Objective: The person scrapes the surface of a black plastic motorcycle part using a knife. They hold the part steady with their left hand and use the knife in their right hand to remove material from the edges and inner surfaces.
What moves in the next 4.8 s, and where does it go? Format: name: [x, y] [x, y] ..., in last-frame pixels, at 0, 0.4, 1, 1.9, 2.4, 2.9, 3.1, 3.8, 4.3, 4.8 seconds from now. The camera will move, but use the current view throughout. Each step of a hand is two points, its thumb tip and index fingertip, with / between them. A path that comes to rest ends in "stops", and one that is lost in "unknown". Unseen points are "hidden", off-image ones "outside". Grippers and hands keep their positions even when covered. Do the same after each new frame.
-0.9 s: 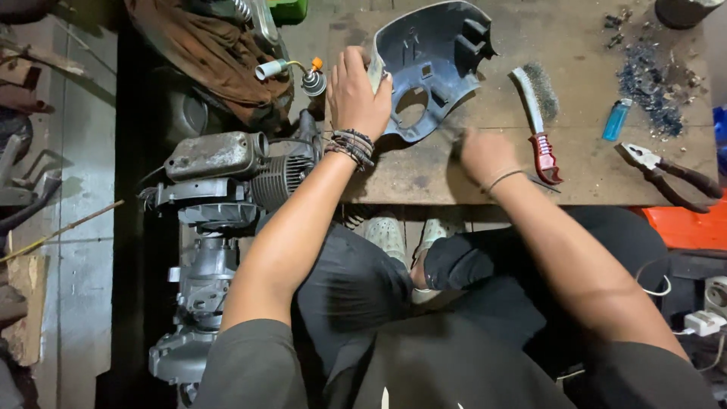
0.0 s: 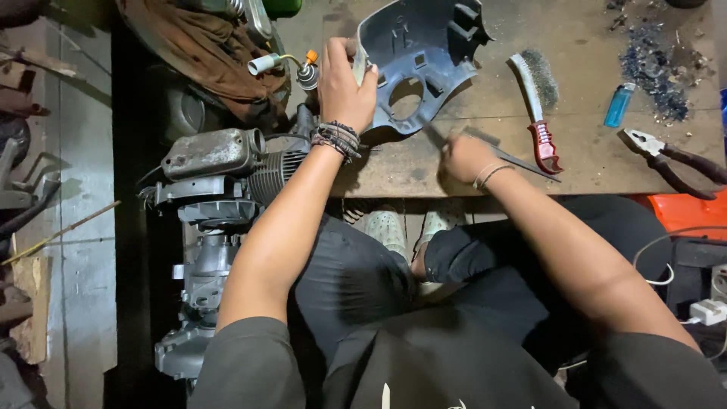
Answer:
dark-bladed knife: [438, 140] [442, 127] [438, 141] [449, 124] [450, 124] [442, 138] [447, 130] [447, 115] [448, 107] [451, 105]
right hand: [447, 146]/[454, 149] [447, 147]/[453, 150] [454, 153]/[458, 150] [465, 151]/[467, 153] [471, 147]/[473, 149] [463, 153]/[466, 151] [461, 149]/[465, 154] [469, 135]/[468, 138] [473, 130]/[474, 136] [474, 130]/[476, 135]

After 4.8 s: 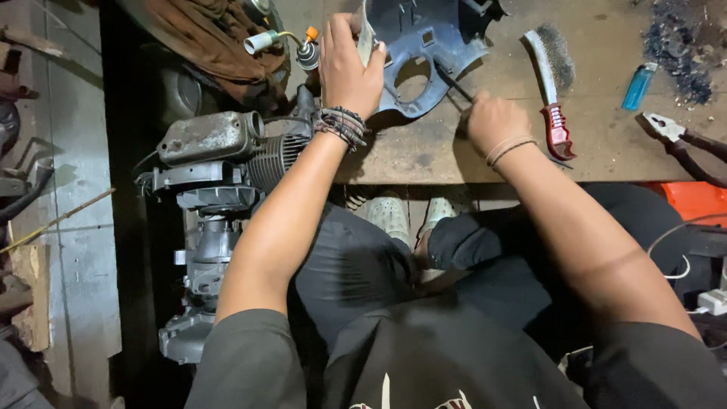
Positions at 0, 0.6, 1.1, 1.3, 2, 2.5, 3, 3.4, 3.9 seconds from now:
dark-bladed knife: [458, 87] [440, 123] [442, 127] [451, 117] [452, 111] [456, 115] [451, 104] [496, 71] [485, 71]
right hand: [482, 114]/[484, 119] [466, 138]/[465, 141] [470, 141]/[467, 145] [466, 129]/[474, 134] [463, 134]/[469, 138] [483, 114]/[483, 120] [488, 112]/[484, 113] [507, 92]/[508, 98] [493, 107]/[488, 61]

